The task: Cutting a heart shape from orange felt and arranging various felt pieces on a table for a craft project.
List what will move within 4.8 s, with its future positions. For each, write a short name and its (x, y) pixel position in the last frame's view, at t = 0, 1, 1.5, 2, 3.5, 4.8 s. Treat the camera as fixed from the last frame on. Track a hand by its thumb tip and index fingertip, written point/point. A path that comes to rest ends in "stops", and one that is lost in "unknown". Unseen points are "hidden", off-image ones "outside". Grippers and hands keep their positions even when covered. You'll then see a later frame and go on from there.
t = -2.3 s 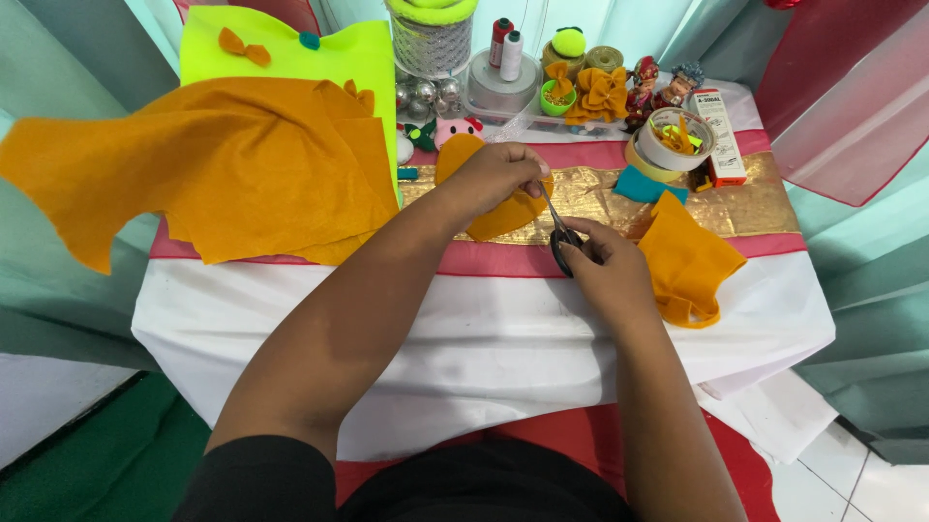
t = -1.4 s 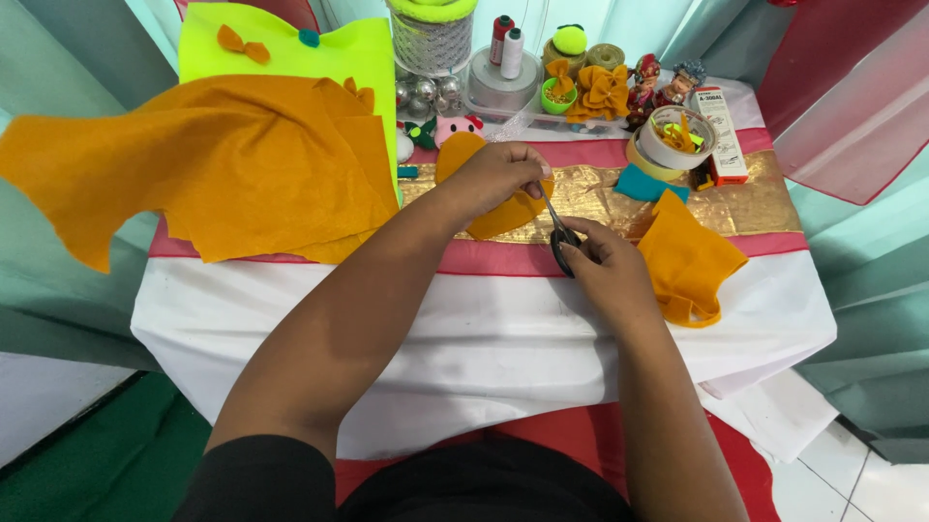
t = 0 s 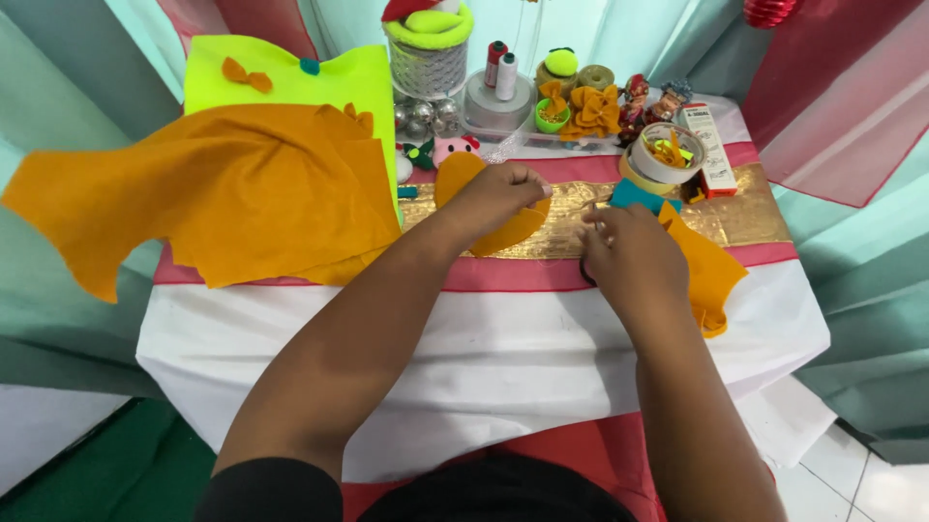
left hand: (540, 188)/(549, 194) (511, 131)/(514, 139) (511, 141)/(517, 148) (512, 147)/(520, 153) (509, 144)/(521, 155) (511, 150)/(524, 161)
right hand: (591, 233)/(590, 220) (718, 117)/(716, 102) (641, 168)/(705, 93) (635, 174)/(689, 95) (652, 139)/(641, 127) (718, 116)/(689, 126)

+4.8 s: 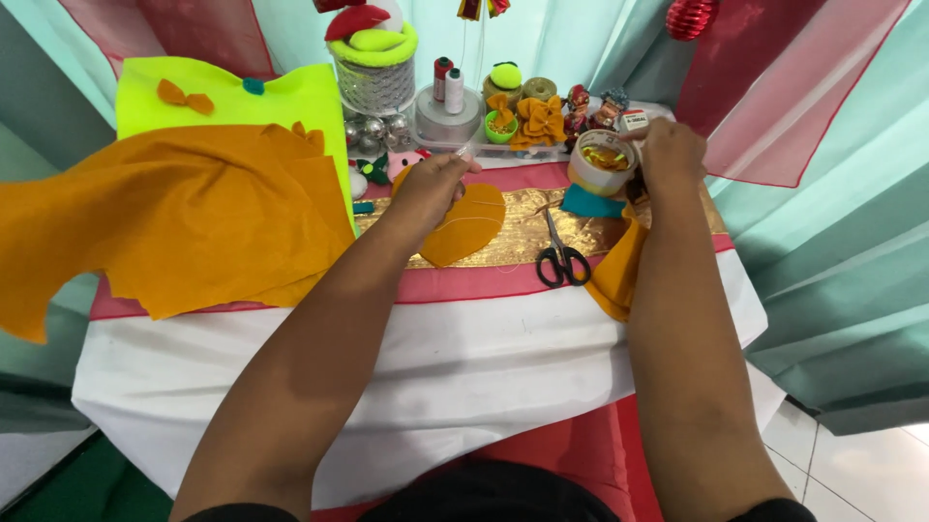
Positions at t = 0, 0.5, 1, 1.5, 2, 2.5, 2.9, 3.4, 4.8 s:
left hand: (463, 162)/(477, 172) (463, 163)/(478, 174) (464, 162)/(480, 173) (466, 163)/(480, 173) (464, 165)/(481, 175) (466, 165)/(478, 173) (467, 169)/(479, 178) (468, 168)/(478, 175) (431, 131)/(460, 145)
right hand: (654, 122)/(630, 133) (641, 113)/(657, 128) (648, 132)/(648, 143) (643, 132)/(656, 130) (623, 124)/(590, 148) (614, 134)/(620, 129) (618, 144)/(609, 156) (618, 119)/(636, 109) (489, 210)/(491, 204)

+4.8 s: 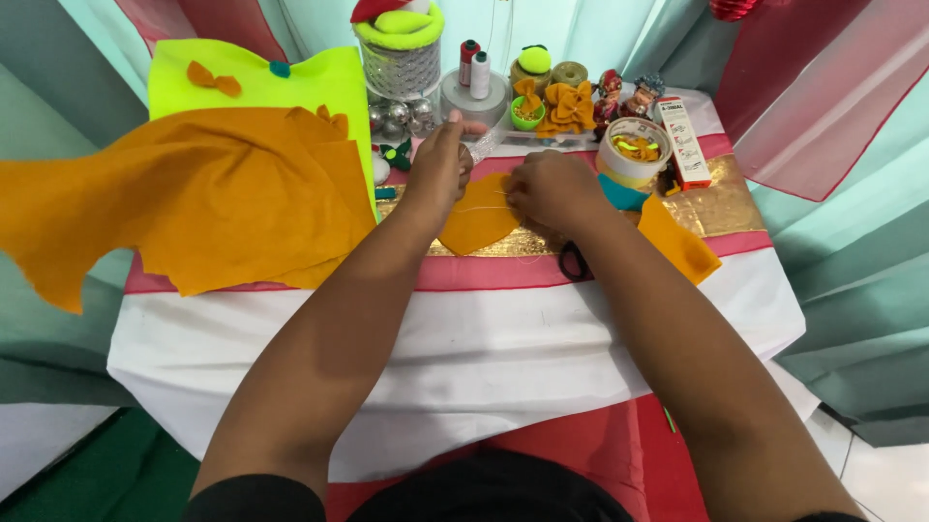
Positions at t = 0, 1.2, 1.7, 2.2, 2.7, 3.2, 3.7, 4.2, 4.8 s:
orange felt heart: (476, 213) (476, 213) (476, 213) (476, 213) (489, 174) (491, 188) (486, 182) (481, 169) (489, 158)
white sewing thread: (489, 207) (549, 166) (610, 210) (536, 220) hidden hidden hidden hidden hidden
left hand: (455, 114)/(485, 130) (440, 145)/(462, 110) (473, 161)/(496, 161) (440, 180)/(429, 170) (464, 127)/(458, 119) (484, 144)/(476, 130) (474, 135)/(465, 124) (460, 123)/(449, 116) (454, 108)/(445, 101)
right hand: (513, 198)/(514, 192) (744, 115)/(744, 119) (804, 90)/(789, 91) (565, 145)/(548, 104) (547, 120)/(541, 127) (537, 138)/(536, 139) (634, 111)/(638, 109) (662, 105)/(663, 97) (545, 140)/(570, 161)

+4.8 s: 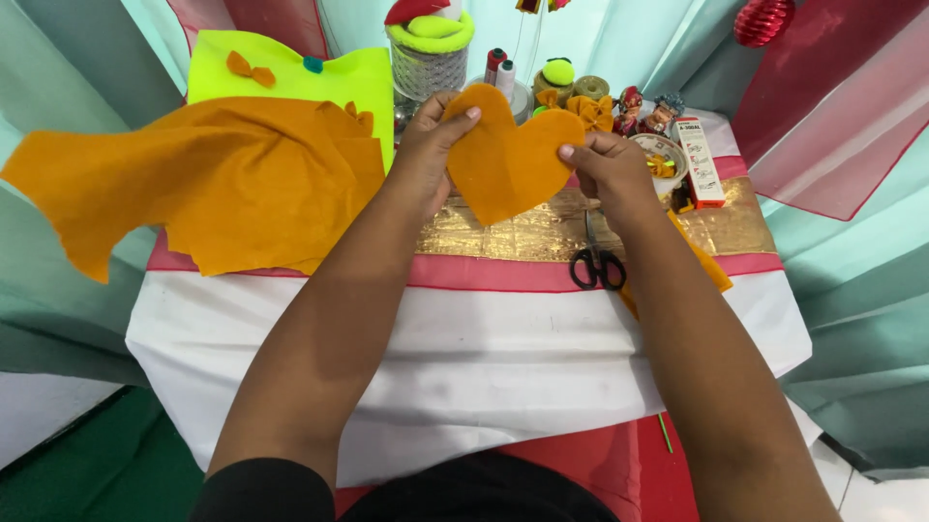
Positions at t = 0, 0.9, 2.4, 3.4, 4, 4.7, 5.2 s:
orange felt heart: (508, 160) (514, 163) (535, 154) (524, 146) (537, 155) (536, 147) (533, 137)
left hand: (477, 109)/(468, 102) (497, 131)/(487, 119) (523, 156)/(512, 138) (510, 162)/(500, 137) (536, 182)/(523, 153) (537, 194)/(517, 147) (525, 185)/(513, 151)
right hand: (563, 147)/(586, 169) (573, 143)/(575, 153) (593, 127)/(600, 138) (590, 136)/(589, 142) (604, 125)/(604, 131) (596, 129)/(602, 144) (597, 134)/(596, 132)

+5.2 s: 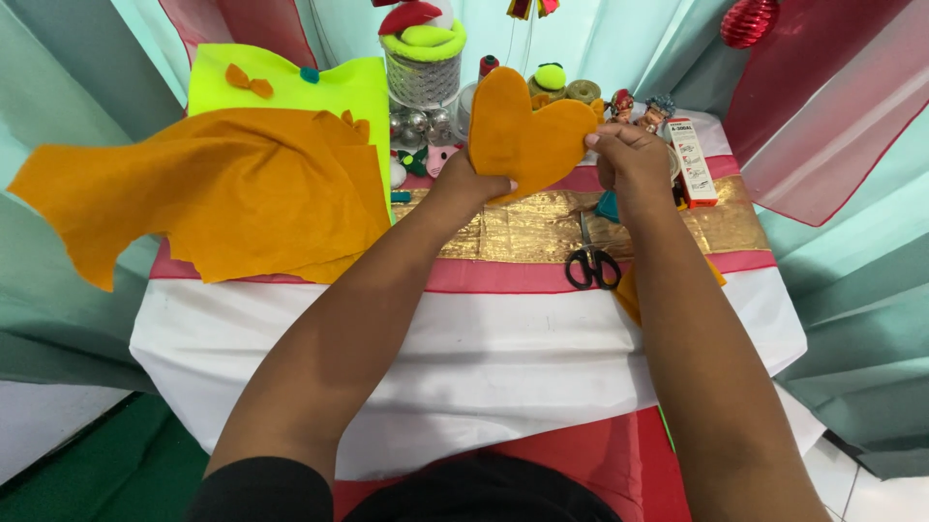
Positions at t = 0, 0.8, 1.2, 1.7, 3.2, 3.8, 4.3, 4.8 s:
black-handled scissors: (589, 255) (589, 255) (589, 255) (589, 255) (613, 265) (578, 267) stops
orange felt heart: (525, 141) (519, 148) (527, 162) (515, 236) stops
left hand: (520, 188)/(507, 155) (516, 158)/(499, 147) (436, 101)/(507, 136) (530, 190)/(534, 186) (540, 203)/(541, 196) stops
right hand: (588, 136)/(587, 135) (588, 134)/(587, 127) (591, 136)/(589, 132) (540, 177)/(539, 173) (616, 279)/(610, 242) (563, 288)/(572, 248) (566, 282)/(564, 248) (561, 279)/(562, 241)

